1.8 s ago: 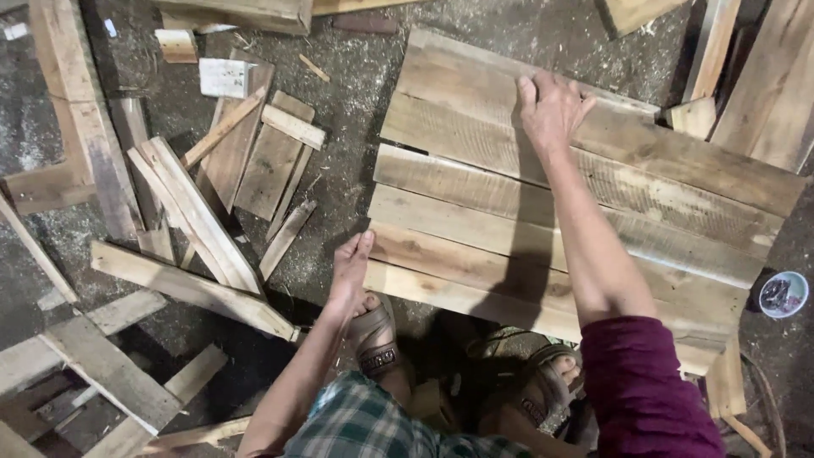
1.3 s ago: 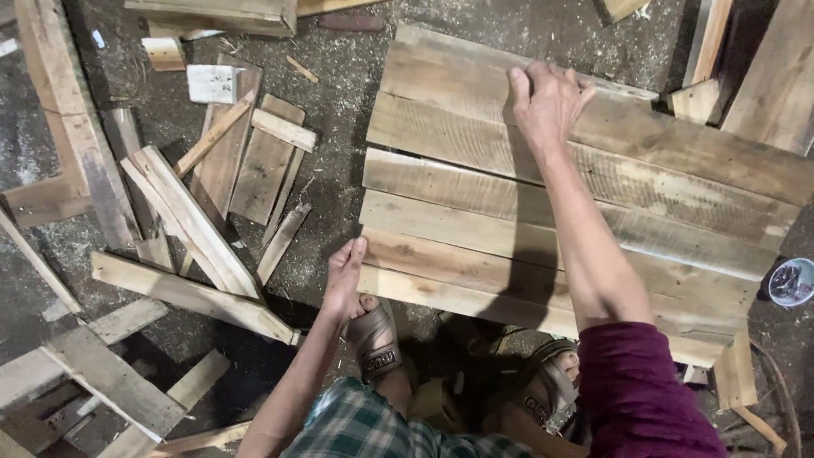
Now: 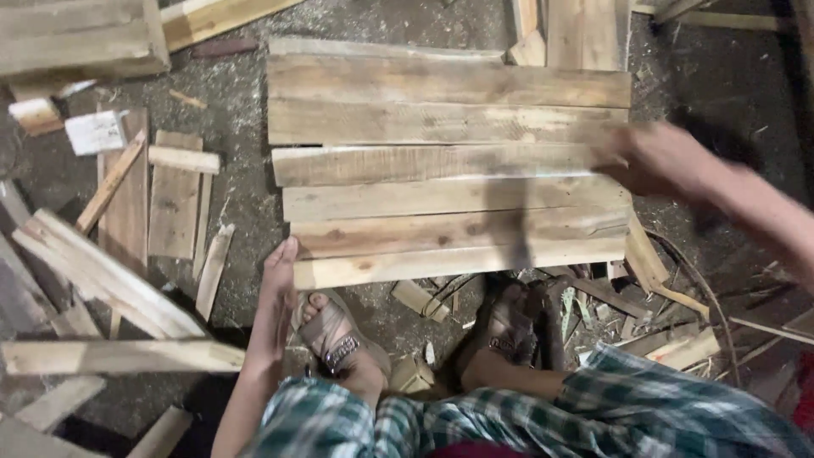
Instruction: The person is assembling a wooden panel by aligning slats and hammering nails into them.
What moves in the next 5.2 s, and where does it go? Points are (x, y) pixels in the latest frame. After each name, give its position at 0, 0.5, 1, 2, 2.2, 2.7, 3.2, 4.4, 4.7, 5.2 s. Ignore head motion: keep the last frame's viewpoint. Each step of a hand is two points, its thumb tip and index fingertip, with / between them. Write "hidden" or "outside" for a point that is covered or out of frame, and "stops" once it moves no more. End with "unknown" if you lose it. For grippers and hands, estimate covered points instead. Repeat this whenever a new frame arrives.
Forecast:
wooden slat panel: (452, 172) (473, 171) (467, 179) (488, 159) (497, 150) (497, 151) (502, 147) (493, 144) (490, 146) (497, 143)
left hand: (292, 240)/(310, 245) (298, 236)/(301, 234) (294, 243)/(299, 244) (359, 262)/(358, 258) (345, 255)/(349, 263) (331, 93)/(312, 74) (339, 102)/(314, 83) (356, 129)/(313, 83) (318, 115)/(296, 99) (308, 161)/(305, 160)
right hand: (600, 155)/(606, 160) (608, 270)/(589, 269) (600, 255)/(598, 261) (475, 283)/(473, 281) (445, 286)/(442, 287) (419, 272)/(408, 273) (422, 262)/(414, 268) (427, 258)/(420, 263) stops

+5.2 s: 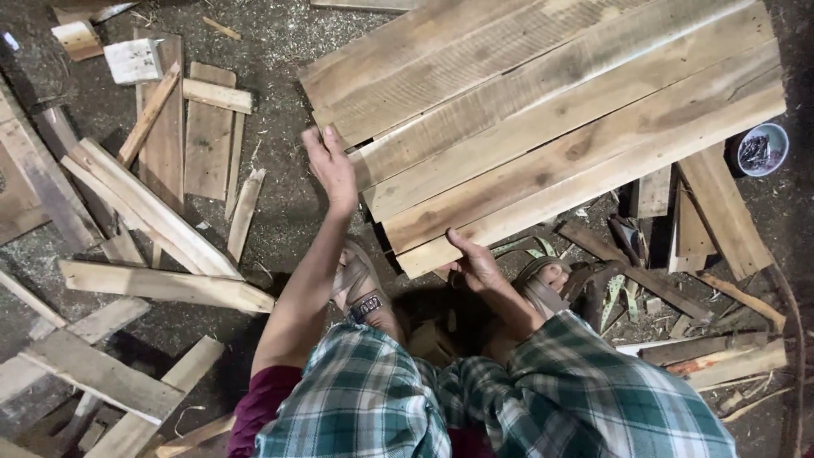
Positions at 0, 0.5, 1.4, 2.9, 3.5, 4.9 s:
wooden slat panel: (541, 108) (544, 110) (533, 111) (531, 110) (530, 108) (512, 108)
left hand: (327, 129)/(325, 128) (329, 133)/(336, 140) (365, 178)/(365, 185) (354, 173)/(359, 176) (356, 168)/(360, 173) (343, 166)/(346, 165)
right hand: (451, 235)/(447, 237) (450, 233)/(451, 233) (448, 233)/(443, 236) (449, 234)/(443, 229) (447, 243)/(441, 243) (763, 232)/(739, 202)

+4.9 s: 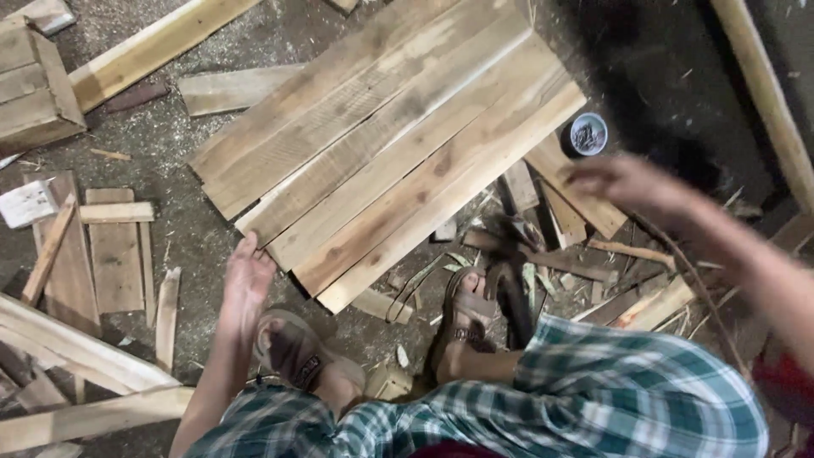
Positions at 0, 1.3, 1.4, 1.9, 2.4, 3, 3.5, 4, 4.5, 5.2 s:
wooden slat panel: (388, 146) (405, 138) (399, 139) (402, 145) (411, 152) (412, 154) (401, 154) (396, 153) (399, 149) (377, 138)
left hand: (250, 234)/(253, 233) (201, 190)/(210, 201) (195, 189)/(202, 199) (205, 189)/(207, 200) (179, 164)/(200, 168) (202, 176)/(196, 170) (185, 167)/(196, 176) (184, 170)/(194, 178) (192, 181)/(198, 179) (184, 336)/(157, 345)
right hand: (577, 194)/(558, 175) (537, 28)/(539, 20) (532, 41)/(533, 32) (519, 58)/(526, 42) (518, 55)/(526, 44) (517, 58)/(528, 40) (518, 65)/(532, 45) (520, 67)/(529, 41) (516, 53)/outside (462, 134)/(441, 109)

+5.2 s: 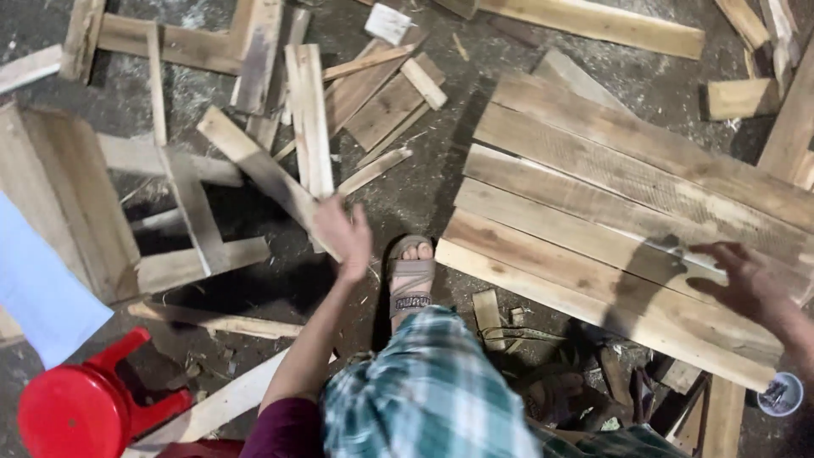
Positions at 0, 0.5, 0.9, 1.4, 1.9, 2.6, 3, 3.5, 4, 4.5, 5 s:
pale wooden batten: (309, 121) (309, 121) (298, 128) (345, 122) (440, 130) (421, 144) (450, 145) (452, 163) (455, 179) hidden hidden
wooden plank with tapered end: (267, 176) (256, 191) (255, 199) stops
left hand: (365, 206)/(349, 194) (293, 255)/(276, 233) (306, 207)/(273, 184) (344, 178)/(341, 148) (447, 201)/(439, 175) (420, 207)/(419, 197) (435, 205)/(435, 194) (442, 216)/(443, 203) (451, 226)/(456, 209) (462, 239)/(466, 231) (446, 220)/(455, 233)
right hand: (695, 281)/(698, 246) (677, 285)/(667, 252) (686, 294)/(680, 265) (686, 309)/(678, 277) (532, 276)/(524, 268) (554, 299)/(533, 302) (595, 325)/(572, 287) (568, 302)/(543, 273) (553, 288)/(533, 265) (537, 280)/(525, 260) (516, 293)/(512, 274)

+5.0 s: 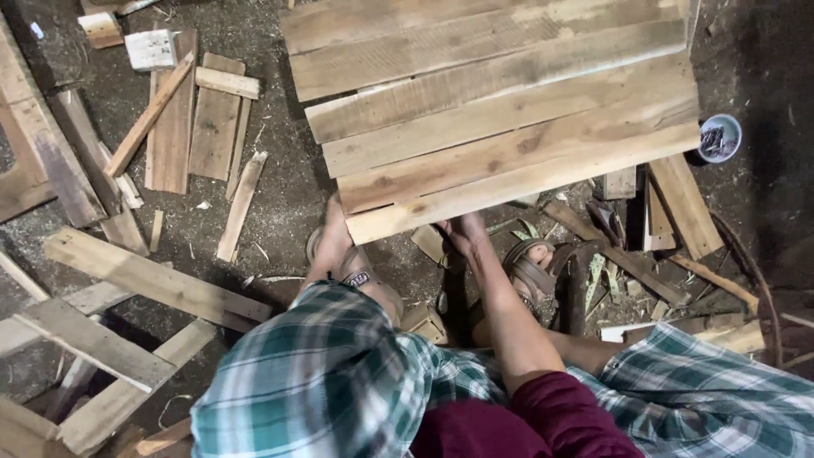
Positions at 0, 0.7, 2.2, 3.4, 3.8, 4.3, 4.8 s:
left hand: (333, 186)/(354, 191) (340, 160)/(335, 159) (330, 130)/(334, 134) (431, 223)/(424, 191) (431, 220)/(425, 191) (424, 215)/(415, 190) (342, 189)/(342, 189)
right hand: (439, 211)/(429, 195) (432, 223)/(426, 210) (442, 205)/(429, 208) (429, 207)/(419, 204) (429, 206)/(417, 204) (428, 206)/(415, 205) (430, 206)/(422, 201)

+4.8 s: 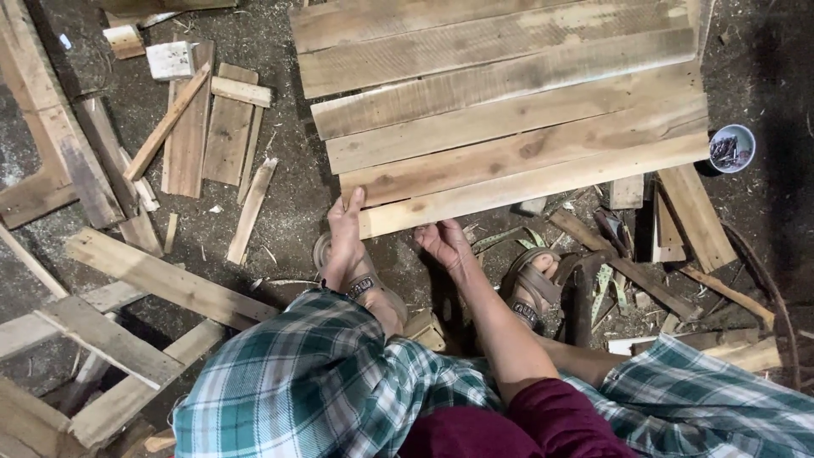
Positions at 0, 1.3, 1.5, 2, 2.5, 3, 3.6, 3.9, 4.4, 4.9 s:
wooden slat panel: (506, 99) (502, 95) (509, 87) (506, 87) (506, 87) (506, 87) (506, 87) (506, 87) (506, 76) (506, 66)
pale wooden batten: hidden (426, 231) (427, 227) (430, 219) (433, 221) (434, 221) (435, 219) stops
left hand: (350, 192)/(349, 193) (181, 48)/(181, 38) outside outside outside outside outside outside outside outside
right hand: (436, 210)/(429, 205) (452, 229)/(435, 214) (441, 223)/(435, 219) (439, 218)/(435, 215) (438, 219)/(436, 215) (438, 222)/(435, 217) (436, 220)/(434, 218) (437, 219)/(437, 216) (436, 210)/(444, 215) (438, 206)/(435, 204)

